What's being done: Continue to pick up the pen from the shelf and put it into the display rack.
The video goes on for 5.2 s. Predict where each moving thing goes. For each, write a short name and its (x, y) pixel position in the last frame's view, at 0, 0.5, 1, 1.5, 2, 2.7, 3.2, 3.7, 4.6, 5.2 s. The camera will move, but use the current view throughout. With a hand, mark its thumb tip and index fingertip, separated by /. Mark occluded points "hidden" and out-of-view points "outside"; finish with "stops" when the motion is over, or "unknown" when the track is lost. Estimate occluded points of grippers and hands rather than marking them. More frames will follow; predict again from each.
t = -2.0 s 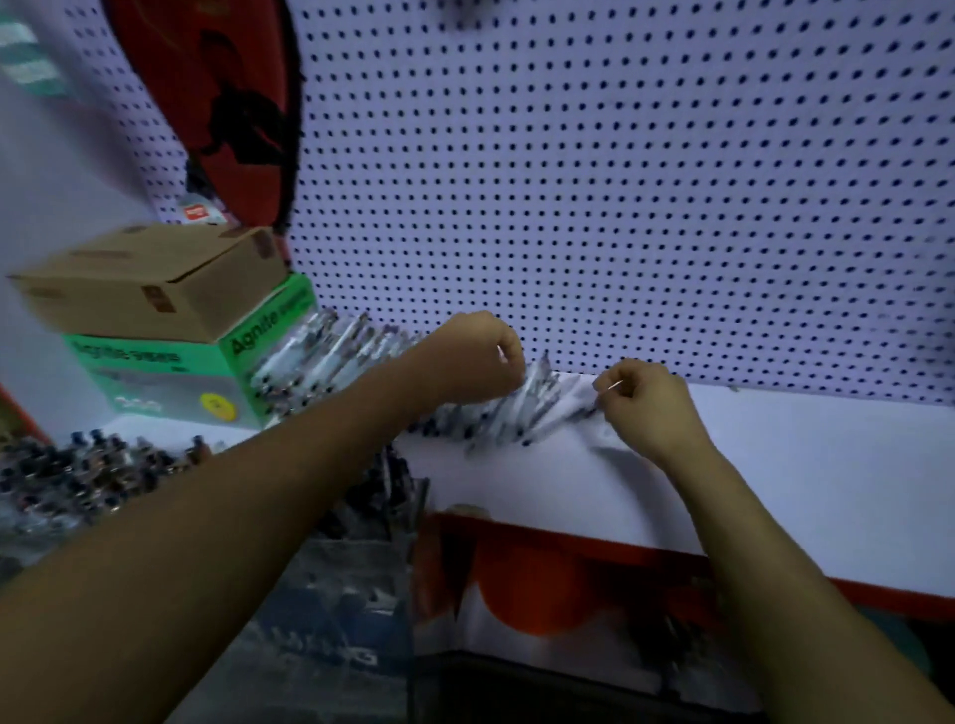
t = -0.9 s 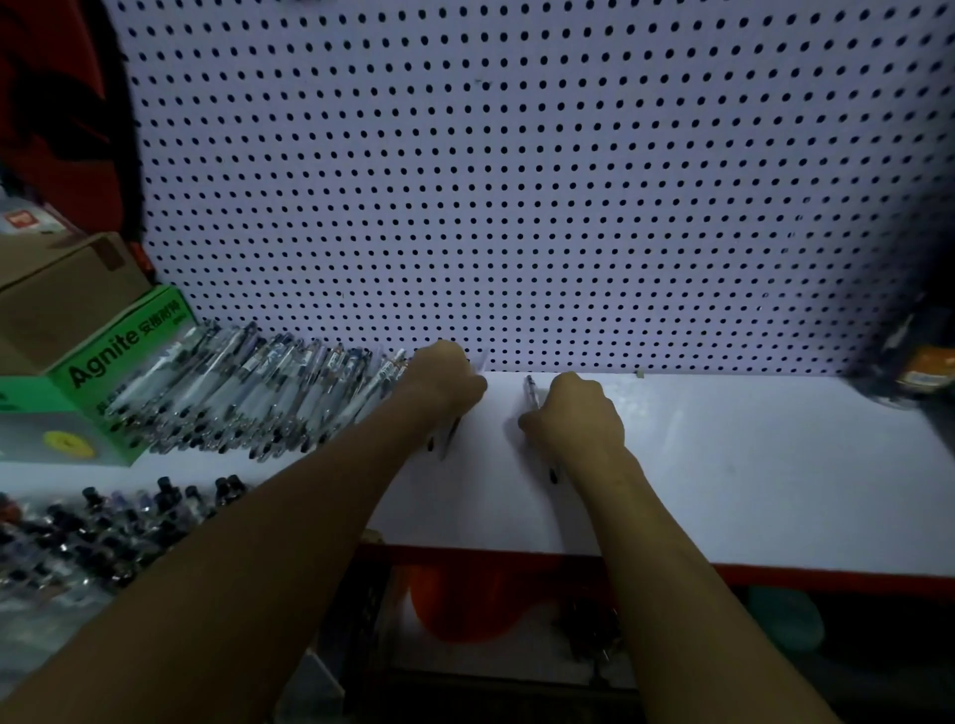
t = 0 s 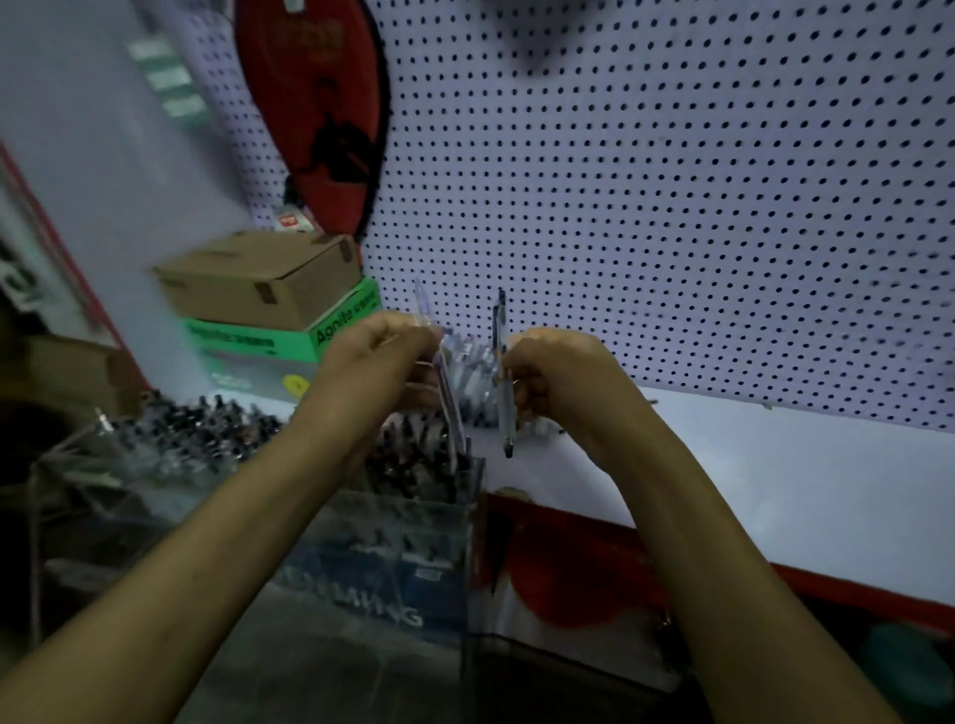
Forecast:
clear pen with black clip: (504, 373) (200, 404) (68, 359) (76, 436) hidden hidden hidden hidden hidden hidden
clear pen with pale purple top: (442, 373) (130, 440) outside (45, 440) hidden hidden hidden hidden hidden hidden
clear pen with black clip: (589, 416) (589, 416) (589, 416) (589, 416) (589, 416) (610, 411) (639, 434) (641, 428) (499, 362) (177, 378)
clear pen with dark top: hidden hidden hidden hidden hidden hidden hidden (591, 384) (443, 347) (134, 443)
left hand: (438, 328)/(430, 348) (108, 404)/(115, 409) outside (30, 441)/(29, 414) (278, 380)/(290, 379) (548, 413)/(541, 408) (584, 397)/(583, 389) (584, 387)/(580, 385) (442, 313)/(442, 328) (114, 406)/(128, 414)
right hand: (508, 366)/(521, 381) (210, 390)/(215, 376) (70, 343)/(90, 354) (135, 383)/(139, 371) (316, 368)/(315, 368) (601, 421)/(587, 406) (633, 426)/(649, 420) (637, 426)/(652, 427) (497, 337)/(526, 381) (169, 359)/(179, 359)

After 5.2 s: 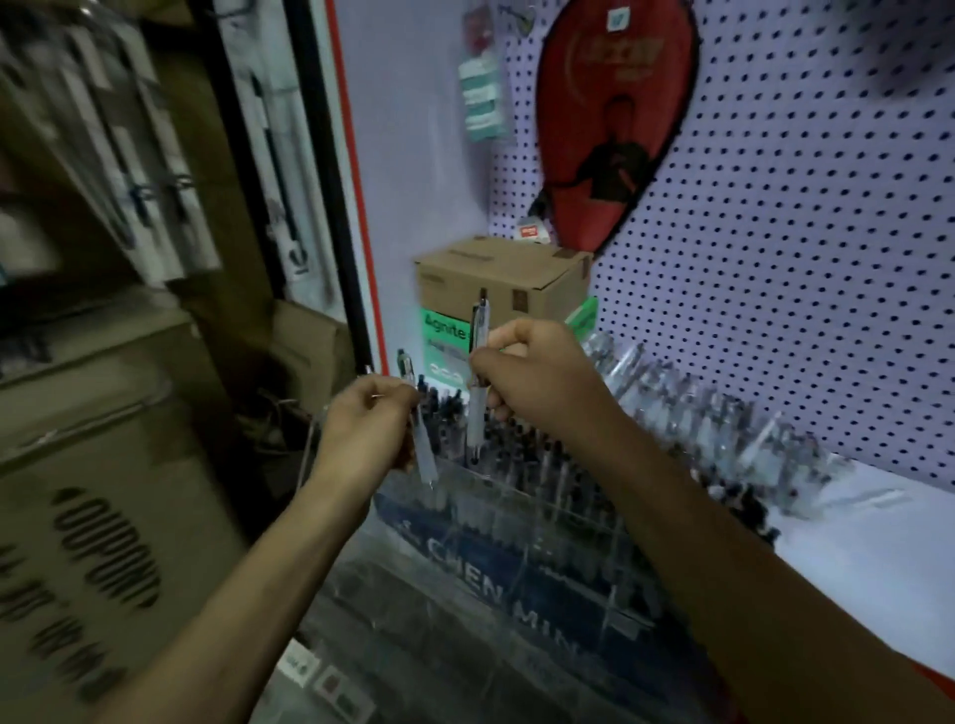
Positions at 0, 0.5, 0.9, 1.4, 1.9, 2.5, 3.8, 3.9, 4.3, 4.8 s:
clear pen with black clip: (477, 373) (377, 315) (367, 372) (361, 397) (368, 400) (338, 390) hidden hidden hidden hidden
clear pen with dark top: (416, 421) (331, 373) (340, 391) (341, 404) (338, 403) (342, 411) hidden hidden hidden hidden
left hand: (409, 384)/(415, 394) (332, 371)/(321, 367) (356, 402)/(323, 359) (341, 405)/(349, 378) (333, 402)/(329, 370) (333, 408)/(324, 378) (322, 402)/(311, 371) (324, 388)/(324, 361) (495, 407)/(505, 398) (815, 446)/(810, 444)
right hand: (474, 354)/(481, 356) (392, 306)/(396, 318) (376, 379)/(393, 384) (381, 368)/(374, 374) (382, 399)/(395, 384) (375, 385)/(357, 374) (387, 353)/(370, 350) (393, 351)/(377, 355) (574, 405)/(575, 395) (902, 487)/(888, 499)

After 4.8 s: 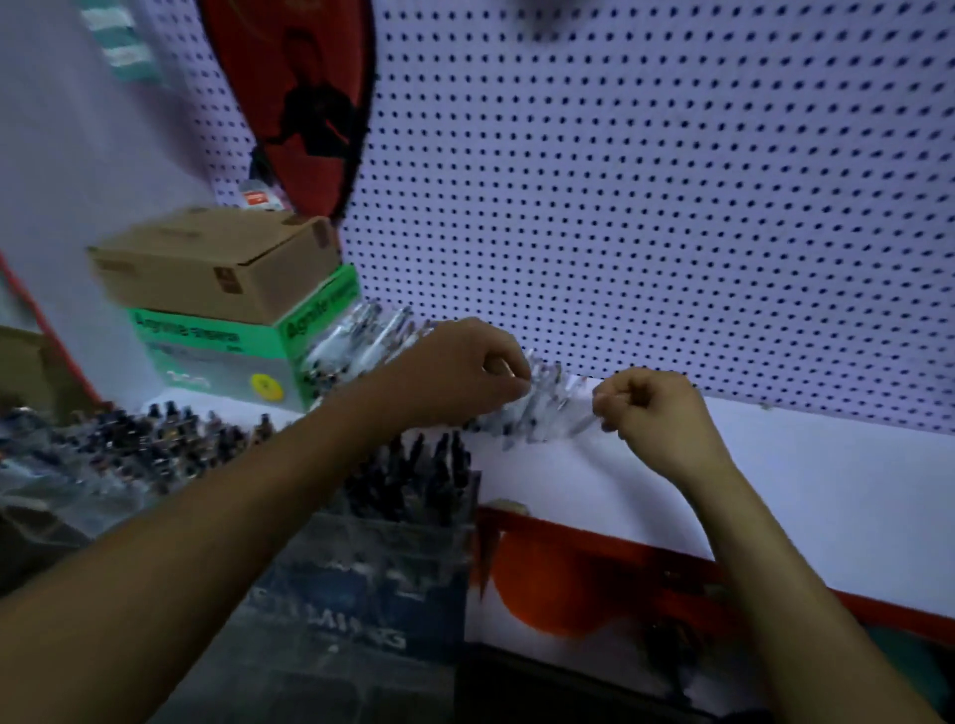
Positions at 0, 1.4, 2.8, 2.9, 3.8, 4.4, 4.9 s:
white pen: (582, 424) (616, 430) (516, 366) (449, 373) outside (30, 435) (30, 435)
clear pen with orange-marked label: hidden (599, 412) (454, 335) (376, 339) outside outside hidden
left hand: (525, 381)/(524, 381) (601, 383)/(589, 388) (462, 333)/(478, 313) (380, 328)/(401, 317) outside (23, 444)/(15, 464) outside
right hand: (604, 399)/(596, 412) (615, 420)/(634, 403) (520, 362)/(514, 398) (452, 368)/(444, 401) (5, 335)/(6, 324) (69, 388)/(67, 395) (62, 378)/(31, 398)

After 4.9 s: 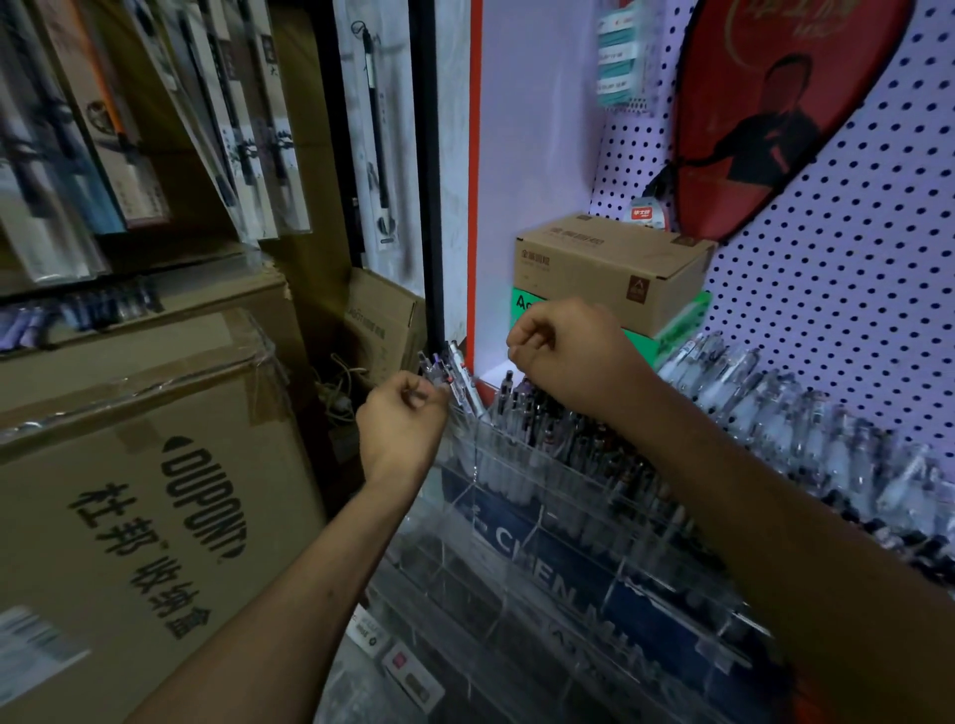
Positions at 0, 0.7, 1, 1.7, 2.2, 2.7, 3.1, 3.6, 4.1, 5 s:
clear pen with black clip: hidden hidden outside outside outside outside outside (659, 366) (518, 312) (467, 380)
clear pen with dark top: hidden hidden (934, 522) (934, 522) outside outside (917, 413) (550, 348) (427, 328) (444, 375)
left hand: (442, 382)/(437, 399) (862, 471)/(850, 466) outside outside outside outside outside (572, 339)/(577, 345) (428, 313)/(422, 325) (446, 365)/(439, 335)
right hand: (525, 345)/(507, 356) outside outside outside outside outside outside (670, 343)/(673, 355) (522, 286)/(522, 290) (473, 370)/(462, 350)

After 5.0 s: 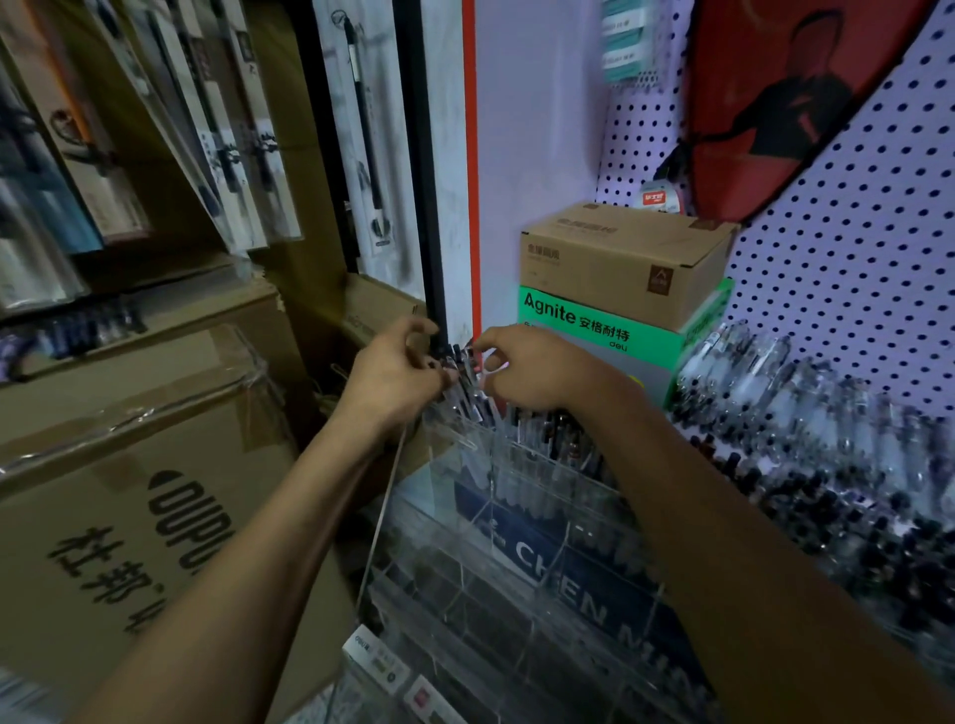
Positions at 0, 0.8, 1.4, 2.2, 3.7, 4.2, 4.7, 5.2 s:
white pen: hidden hidden hidden hidden outside outside (773, 356) (415, 397)
clear pen with purple top: hidden hidden hidden outside outside outside (892, 388) (522, 297)
left hand: (455, 375)/(444, 342) (409, 371)/(433, 342) (731, 359)/(754, 351) outside outside outside (785, 343)/(797, 347) (420, 394)/(410, 394)
right hand: (484, 379)/(471, 357) (479, 352)/(463, 330) (851, 364)/(832, 356) outside outside outside (878, 362)/(904, 378) (507, 293)/(532, 313)

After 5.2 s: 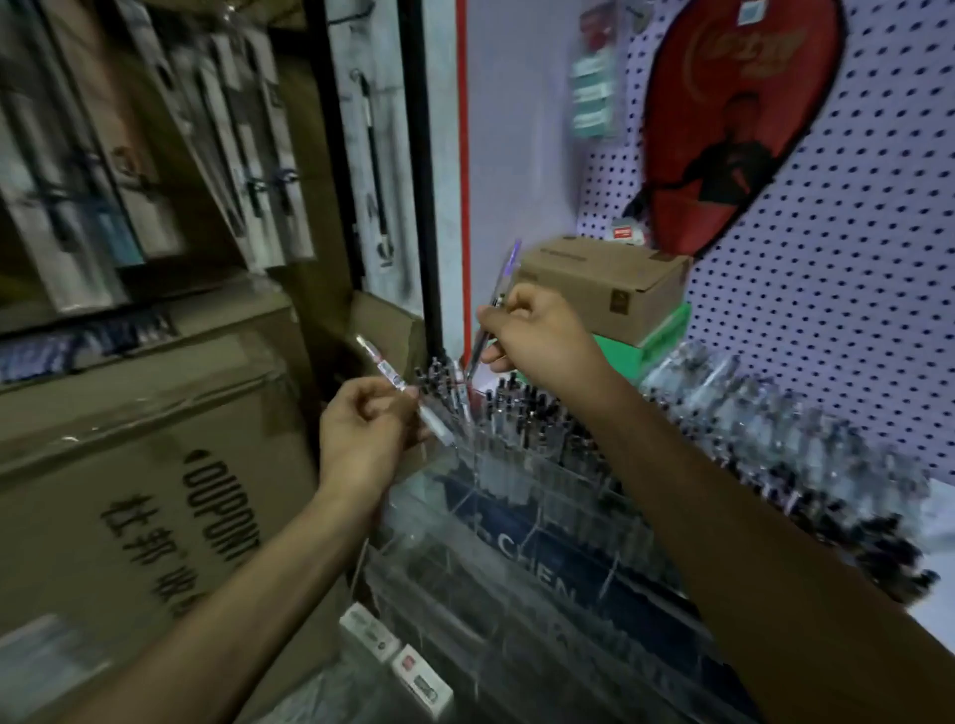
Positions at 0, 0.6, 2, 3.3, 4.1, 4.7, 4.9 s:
white pen: (406, 391) (453, 384) hidden hidden hidden hidden hidden
clear pen with purple top: (492, 311) (473, 357) hidden hidden hidden hidden hidden
clear pen with reddish top: hidden hidden hidden outside outside (886, 346) (730, 329)
clear pen with printed label: hidden hidden hidden (916, 496) outside (652, 356) (542, 390)
left hand: (410, 388)/(402, 389) (437, 377)/(457, 369) (657, 383)/(677, 383) (920, 506)/(895, 482) outside (649, 351)/(654, 366) (530, 370)/(545, 387)
right hand: (481, 307)/(499, 323) (467, 351)/(481, 349) (690, 361)/(686, 362) outside outside (722, 327)/(719, 343) (627, 317)/(632, 329)

